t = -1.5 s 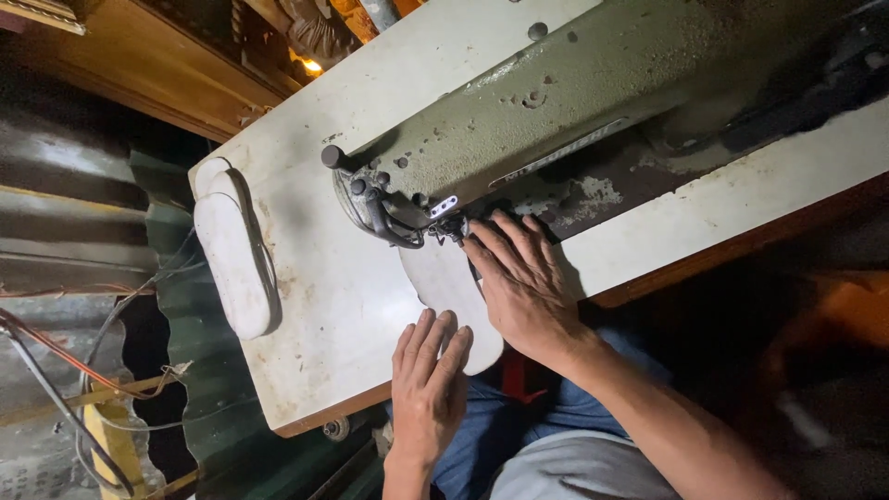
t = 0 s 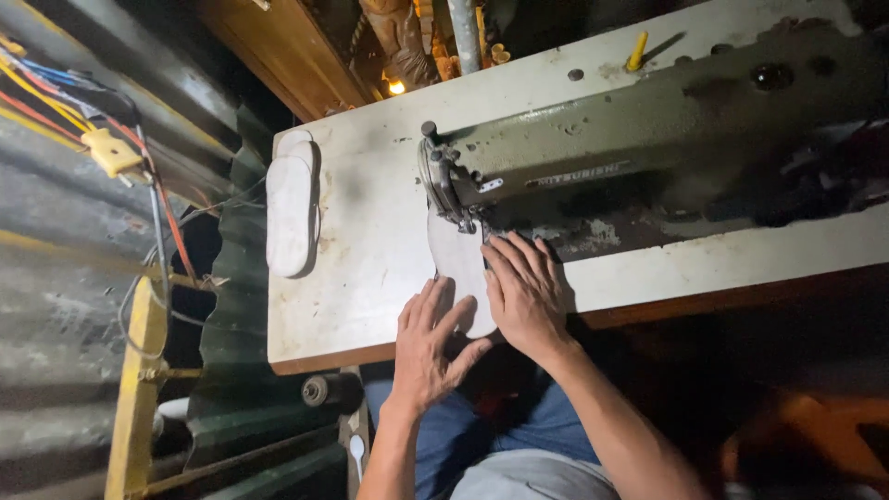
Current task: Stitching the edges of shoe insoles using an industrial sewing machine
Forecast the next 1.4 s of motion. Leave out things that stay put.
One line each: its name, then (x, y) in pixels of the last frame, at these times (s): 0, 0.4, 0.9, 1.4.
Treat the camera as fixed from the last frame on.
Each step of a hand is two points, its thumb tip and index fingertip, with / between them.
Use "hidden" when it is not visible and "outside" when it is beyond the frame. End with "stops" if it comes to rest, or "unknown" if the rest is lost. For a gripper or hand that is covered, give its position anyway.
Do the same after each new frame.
white shoe insole: (458, 264) (447, 250) (444, 238) (440, 235)
left hand: (489, 342)/(471, 298) (474, 326)/(462, 292) (464, 302)/(454, 269) (470, 285)/(448, 257)
right hand: (490, 271)/(482, 248) (476, 269)/(472, 245) (481, 269)/(464, 246) (472, 274)/(455, 253)

